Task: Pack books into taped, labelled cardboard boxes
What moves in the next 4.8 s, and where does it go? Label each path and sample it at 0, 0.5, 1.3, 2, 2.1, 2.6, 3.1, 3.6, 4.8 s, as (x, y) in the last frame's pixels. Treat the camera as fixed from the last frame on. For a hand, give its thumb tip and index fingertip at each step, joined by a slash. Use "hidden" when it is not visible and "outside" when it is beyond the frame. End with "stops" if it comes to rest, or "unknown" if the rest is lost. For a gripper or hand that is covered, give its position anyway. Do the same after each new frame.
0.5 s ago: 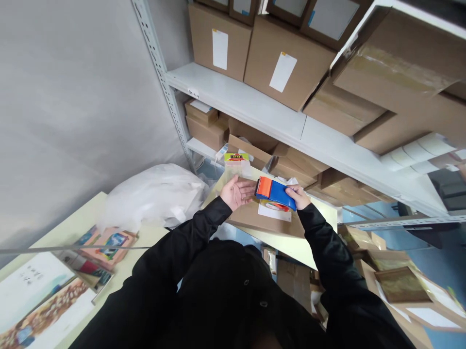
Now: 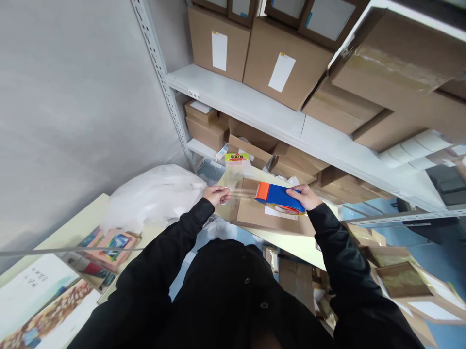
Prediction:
long brown cardboard box with white label: (268, 211) (272, 211) (275, 204) (269, 204) (268, 205) (268, 204) (266, 205) (266, 191) (273, 195)
blue and orange tape dispenser: (280, 198) (297, 200) (322, 204) (325, 209) (328, 213) (341, 219) (330, 214) (336, 202) (318, 230)
left hand: (233, 189)/(229, 191) (238, 196)/(231, 190) (258, 221)/(248, 189) (299, 230)/(291, 196) (298, 231)/(290, 196) (297, 233)/(293, 199) (304, 234)/(311, 213) (308, 210)/(306, 191) (291, 216)/(303, 208)

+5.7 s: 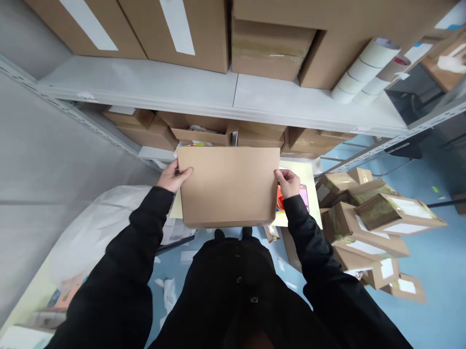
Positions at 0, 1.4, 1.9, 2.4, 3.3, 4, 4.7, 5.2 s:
long brown cardboard box with white label: (229, 185) (233, 194) (239, 189) (240, 192) (248, 185) (244, 192) (248, 190) (258, 187)
left hand: (189, 171)/(183, 161) (203, 194)/(195, 166) (215, 205)/(198, 165) (218, 202)/(201, 170) (222, 206)/(212, 174) (214, 207)/(212, 166) (213, 203)/(194, 180) (193, 193)/(190, 185)
right hand: (276, 171)/(277, 172) (258, 207)/(270, 177) (259, 210)/(266, 182) (225, 194)/(220, 185) (250, 174)/(255, 153) (271, 199)/(280, 177) (265, 212)/(265, 174) (202, 223)/(196, 183)

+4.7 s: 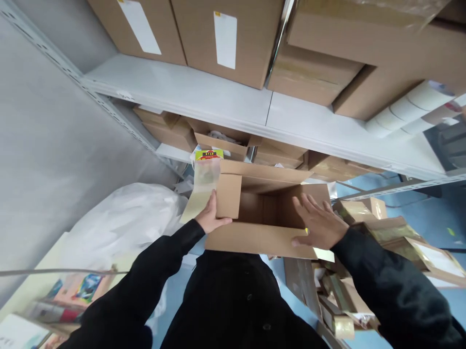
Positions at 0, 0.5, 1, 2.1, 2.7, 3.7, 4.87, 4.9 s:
long brown cardboard box with white label: (264, 208) (275, 208) (276, 224) (264, 200) (264, 200) (260, 190) (250, 194) (250, 194)
green book in white foam sleeve: (208, 170) (208, 170) (210, 171) (175, 123) (282, 172) (259, 198) hidden hidden
left hand: (231, 221)/(212, 191) (209, 204)/(205, 194) (205, 185)/(200, 181) (128, 157)/(104, 148) (243, 173)/(243, 164) (224, 203)/(225, 187) (227, 198)/(214, 156) (227, 198)/(213, 155)
right hand: (286, 242)/(289, 199) (217, 240)/(215, 195) (201, 243)/(215, 209) (229, 207)/(229, 182) (313, 185)/(316, 173) (299, 210)/(290, 200) (282, 197)/(298, 164) (282, 196)/(293, 165)

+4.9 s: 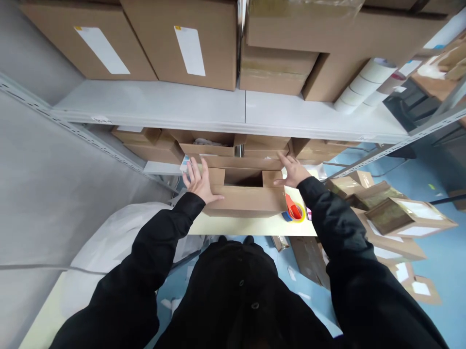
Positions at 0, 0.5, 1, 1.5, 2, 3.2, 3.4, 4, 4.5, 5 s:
long brown cardboard box with white label: (243, 189) (242, 187) (242, 187) (235, 175) (251, 200) (249, 201) (249, 201) (249, 201) (249, 201) (255, 199)
blue and orange tape dispenser: (293, 209) (293, 208) (293, 206) (292, 205) (273, 172) (258, 187) (255, 187) (257, 190) (258, 190) (306, 197)
left hand: (223, 198)/(201, 159) (235, 210)/(230, 178) (239, 211)/(236, 181) (240, 194)/(227, 172) (245, 220)/(246, 192) (240, 180)/(240, 182) (231, 173)/(239, 182) (208, 187)/(204, 192) (223, 195)/(211, 176) (236, 216)/(226, 181)
right hand: (273, 184)/(278, 154) (272, 193)/(272, 179) (286, 216)/(291, 211) (287, 213)/(291, 210) (288, 160)/(288, 171) (270, 179)/(276, 188) (268, 181)/(277, 188) (266, 182)/(276, 189) (264, 182)/(275, 189) (299, 190)/(311, 198)

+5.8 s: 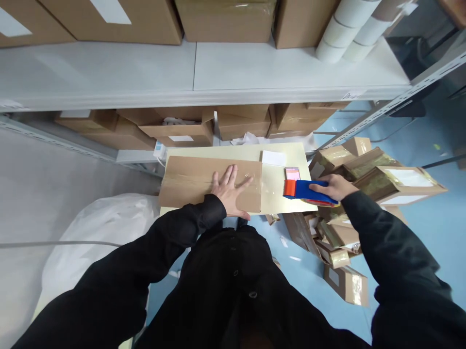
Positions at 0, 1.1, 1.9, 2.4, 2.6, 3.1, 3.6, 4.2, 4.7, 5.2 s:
long brown cardboard box with white label: (211, 184) (203, 173) (201, 171) (202, 177) (203, 182) (203, 181) (204, 177) (226, 177) (231, 179) (217, 185)
blue and orange tape dispenser: (310, 192) (283, 191) (258, 194) (242, 198) (242, 198) (242, 198) (264, 188) (287, 175) (283, 175) (269, 199)
left hand: (249, 216)/(250, 177) (225, 193)/(225, 165) (195, 197)/(166, 168) (164, 180)/(159, 174) (170, 174)/(168, 172) (193, 177)/(183, 159) (240, 170)/(235, 146) (243, 164)/(238, 146) (261, 175)/(255, 175) (235, 177)/(234, 170)
right hand: (306, 186)/(315, 192) (298, 194)/(297, 191) (262, 200)/(270, 186) (247, 173)/(251, 166) (245, 177)/(249, 171) (250, 186)/(257, 179) (258, 201)/(269, 200) (276, 186)/(271, 193) (275, 183)/(269, 192) (261, 199)/(258, 206)

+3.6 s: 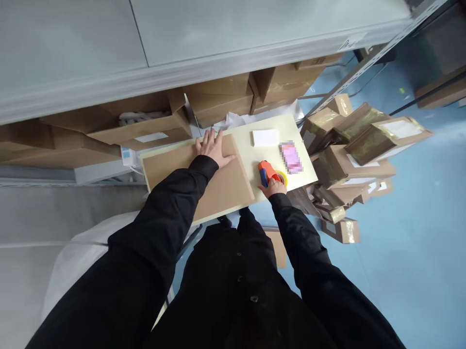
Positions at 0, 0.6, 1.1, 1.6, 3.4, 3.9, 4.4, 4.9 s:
long brown cardboard box with white label: (198, 180) (223, 174) (229, 174) (213, 184) (201, 190) (210, 158) (207, 153) (210, 141)
blue and orange tape dispenser: (271, 176) (291, 156) (285, 156) (273, 184) (254, 214) (260, 147) (259, 156) (265, 139)
left hand: (235, 161)/(222, 134) (237, 153)/(225, 134) (257, 161)/(251, 161) (230, 168)/(226, 160) (215, 196)/(219, 177) (223, 135)/(203, 112) (219, 167)/(217, 131) (228, 164)/(228, 137)
right hand: (260, 187)/(269, 183) (276, 168)/(271, 176) (274, 165)/(269, 176) (262, 185)/(261, 193) (250, 211)/(246, 216) (253, 156)/(246, 160) (254, 165)/(247, 169) (259, 148)/(253, 152)

